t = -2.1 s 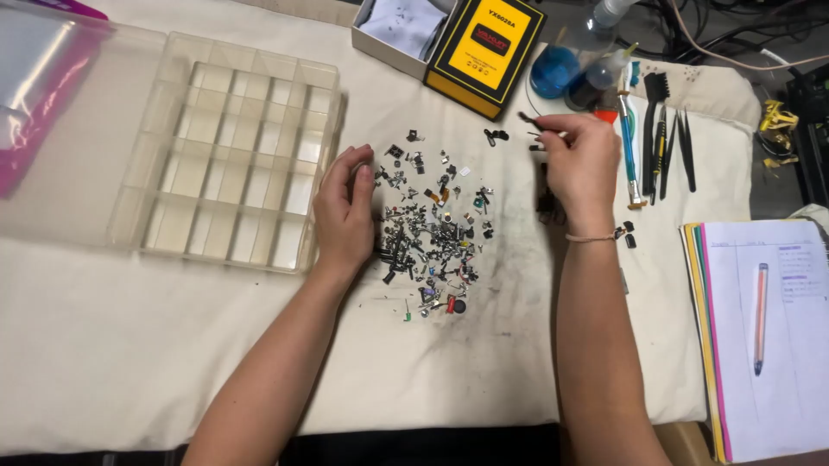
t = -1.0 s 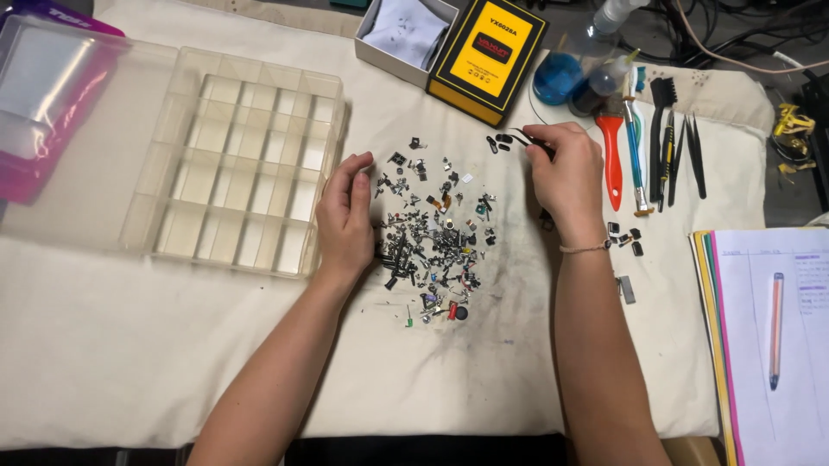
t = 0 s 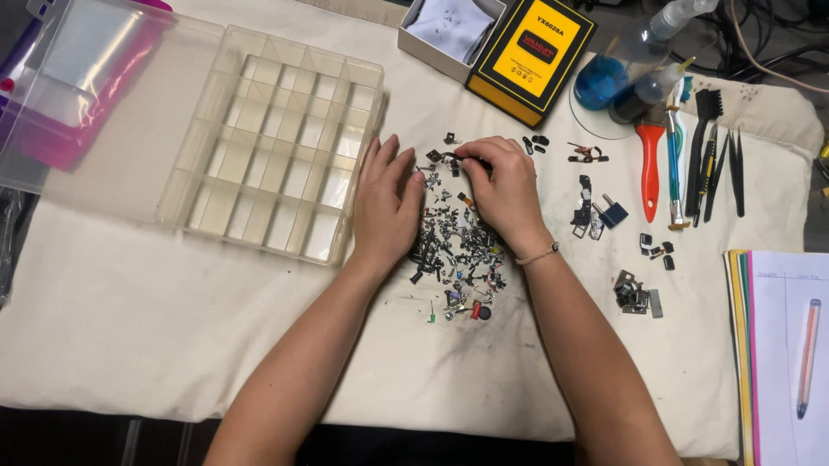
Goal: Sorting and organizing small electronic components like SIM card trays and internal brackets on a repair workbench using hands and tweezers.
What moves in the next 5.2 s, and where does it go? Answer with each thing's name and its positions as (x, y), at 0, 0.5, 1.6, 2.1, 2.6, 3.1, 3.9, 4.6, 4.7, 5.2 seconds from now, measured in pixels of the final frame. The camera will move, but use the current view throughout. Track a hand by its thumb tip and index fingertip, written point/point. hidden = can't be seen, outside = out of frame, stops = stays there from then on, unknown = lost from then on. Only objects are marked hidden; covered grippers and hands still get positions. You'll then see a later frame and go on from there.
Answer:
black curved tweezers: (471, 160) (500, 179) (667, 294) (672, 276) (517, 184) (513, 183) (513, 188) (512, 186) (513, 185) (519, 180)
black rectangular bracket: (434, 155) (470, 140) (639, 284) stops
right hand: (464, 159)/(455, 152) (493, 168)/(487, 155) (670, 295)/(656, 290) (674, 286)/(669, 266) (516, 188)/(510, 171) (513, 189)/(508, 175) (512, 192)/(507, 179) (514, 190)/(508, 178) (513, 189)/(507, 177) (517, 181)/(513, 173)

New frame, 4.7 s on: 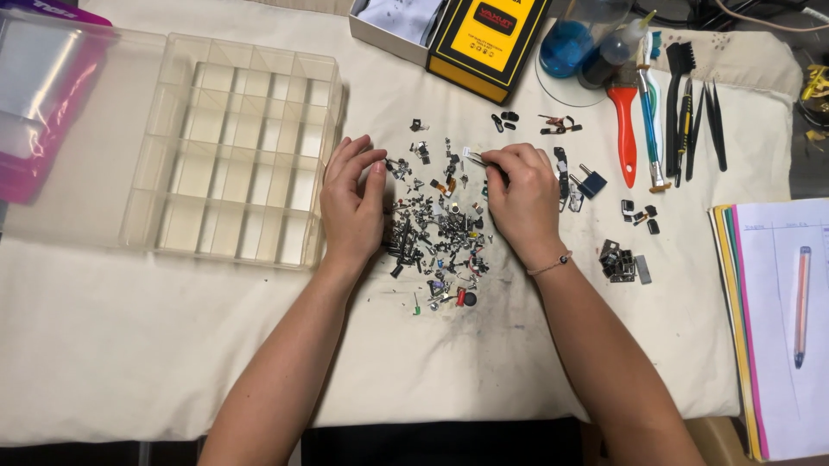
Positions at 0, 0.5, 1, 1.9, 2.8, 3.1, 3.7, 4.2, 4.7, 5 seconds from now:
black curved tweezers: (492, 166) (498, 160) (497, 161) (633, 205) (609, 196) (499, 166) (481, 167) (468, 171) (464, 170) (486, 160)
small white square piece: (468, 153) (467, 149) (468, 150) (609, 185) hidden hidden hidden hidden hidden hidden
right hand: (493, 170)/(486, 158) (497, 161)/(491, 153) (495, 161)/(488, 152) (628, 207)/(634, 188) (607, 202)/(606, 187) (498, 169)/(491, 152) (479, 170)/(473, 157) (464, 170)/(463, 161) (459, 170)/(458, 164) (479, 161)/(480, 150)

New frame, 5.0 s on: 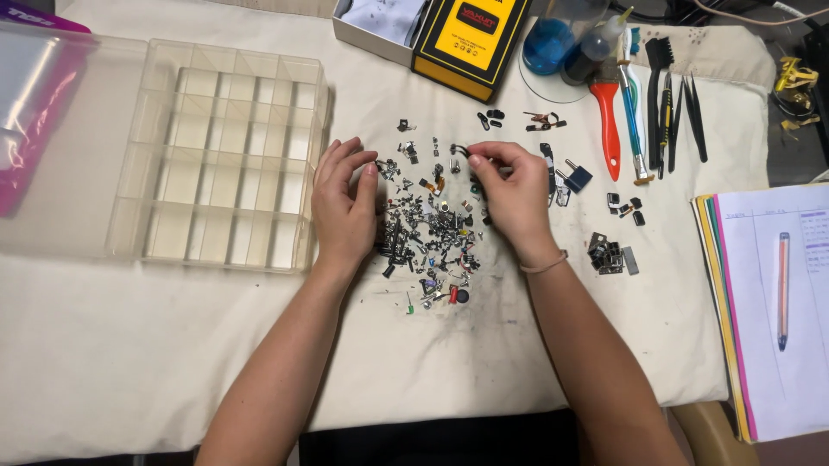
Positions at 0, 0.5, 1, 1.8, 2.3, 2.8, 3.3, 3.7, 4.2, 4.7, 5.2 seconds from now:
black curved tweezers: (477, 159) (612, 157) (521, 131) (462, 159) (459, 160) (596, 219) (652, 277) (588, 242) (496, 220) (494, 217) (518, 243)
small black clip: (455, 149) (593, 140) (496, 124) stops
tiny silver bracket: (435, 151) (435, 151) (435, 151) (435, 151) (436, 155) (568, 201) (630, 256) hidden hidden hidden hidden
small dark square module: hidden hidden hidden hidden hidden hidden hidden (469, 214) (469, 214) (467, 206) (511, 208)
right hand: (470, 160)/(471, 149) (603, 154)/(611, 142) (516, 131)/(517, 125) (459, 159)/(453, 147) (456, 161)/(450, 152) (581, 212)/(578, 201) (641, 272)/(642, 261) (575, 235)/(572, 219) (491, 219)/(486, 205) (489, 213)/(483, 204) (520, 231)/(510, 218)

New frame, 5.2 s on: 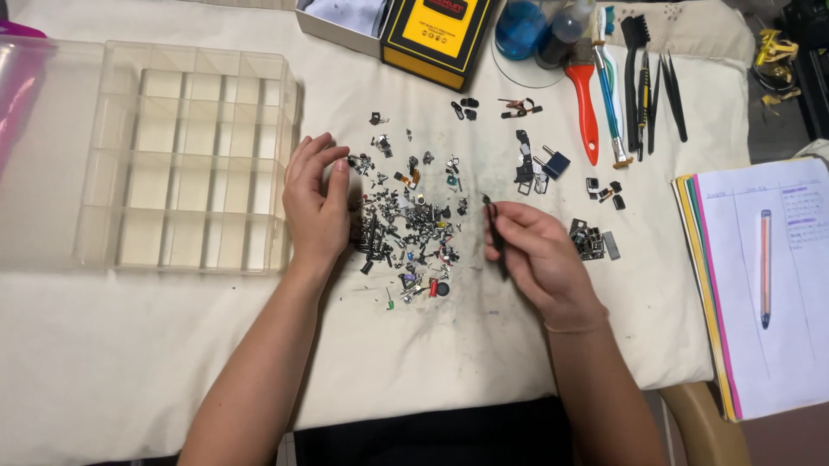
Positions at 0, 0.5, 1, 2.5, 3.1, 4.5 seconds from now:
black curved tweezers: (496, 234) (625, 207) (454, 178) (440, 189) (549, 203) (481, 188)
small dark square module: (486, 199) (601, 192) (596, 195) (596, 195) hidden hidden
orange flex cable piece: (407, 177) (407, 177) (407, 177) (405, 185) (541, 172) (601, 198)
left hand: (342, 164)/(347, 152) (338, 164)/(343, 151) (339, 165)/(344, 154) (339, 167)/(343, 155) (338, 169)/(342, 155) (416, 232)/(420, 208)
right hand: (498, 221)/(487, 209) (621, 207)/(623, 194) (451, 180)/(446, 162) (435, 186)/(429, 181) (552, 196)/(542, 191) (474, 189)/(469, 174)

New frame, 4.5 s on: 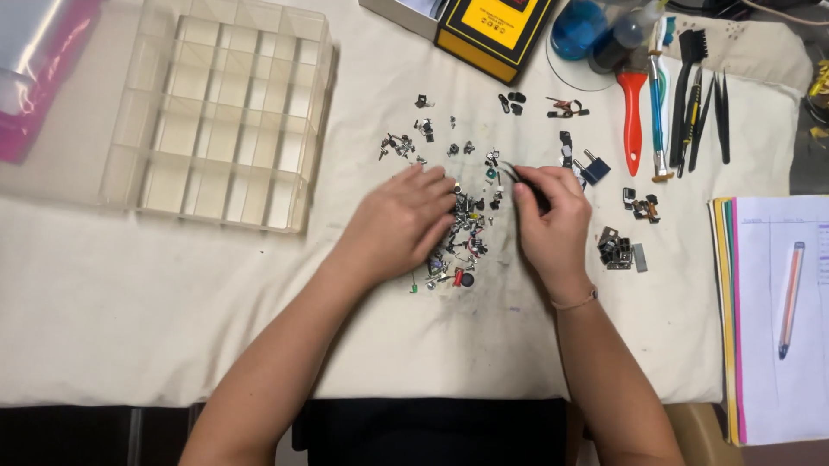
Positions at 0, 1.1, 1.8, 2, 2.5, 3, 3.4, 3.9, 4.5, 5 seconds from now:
black curved tweezers: (526, 185) (536, 190) (492, 195) (515, 190) (531, 190) (539, 186) (531, 190) (513, 195) (523, 188) (512, 194)
small gray metal plate: hidden hidden (477, 192) (483, 176) (484, 184) (485, 183) (481, 183) stops
left hand: (457, 220)/(463, 196) (495, 278)/(470, 176) (439, 191)/(450, 162) (449, 193)/(454, 164) (482, 185)/(483, 170) (488, 201)/(486, 166) (482, 191)/(484, 171) (473, 189)/(480, 174) stops
right hand: (518, 185)/(516, 169) (527, 191)/(524, 170) (470, 197)/(478, 178) (488, 180)/(486, 171) (494, 184)/(486, 178) (493, 184)/(491, 169) (487, 189)/(489, 176) (478, 192)/(485, 168) (493, 183)/(497, 171) (485, 191)/(480, 181)

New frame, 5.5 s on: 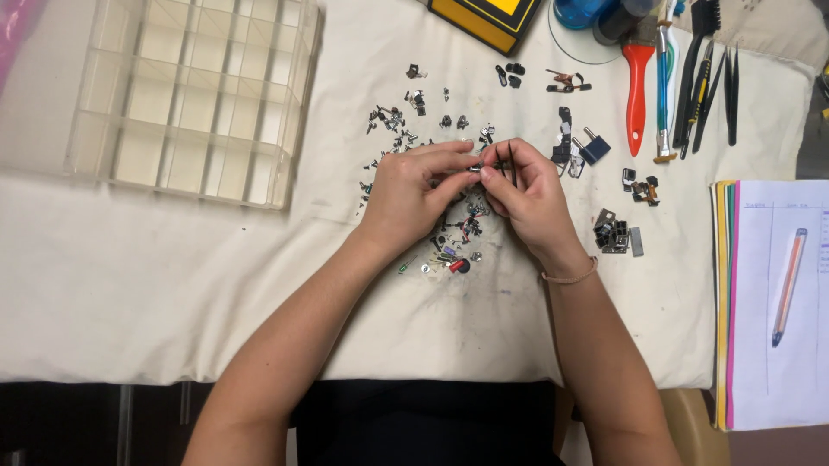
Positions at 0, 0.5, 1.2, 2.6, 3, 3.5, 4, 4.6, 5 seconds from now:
black curved tweezers: (508, 166) (527, 156) (511, 166) (502, 182) (501, 164) (501, 180) (504, 187) (545, 164) (542, 108)
small gray metal plate: (475, 170) (501, 155) (478, 170) (474, 165) (470, 155) (474, 161) (478, 166) (518, 140) (518, 97)
left hand: (471, 172)/(480, 157) (462, 165)/(469, 155) (478, 175)/(482, 159) (468, 165)/(474, 141) (466, 163)/(470, 140) (469, 168)/(471, 149) (471, 171)/(470, 157) (428, 139)/(430, 134) (378, 109)/(378, 107)
right hand: (480, 168)/(481, 163) (507, 153)/(505, 152) (486, 168)/(488, 166) (480, 174)/(474, 151) (508, 170)/(490, 139) (488, 178)/(482, 158) (488, 180)/(482, 162) (532, 163)/(533, 144) (540, 111)/(536, 98)

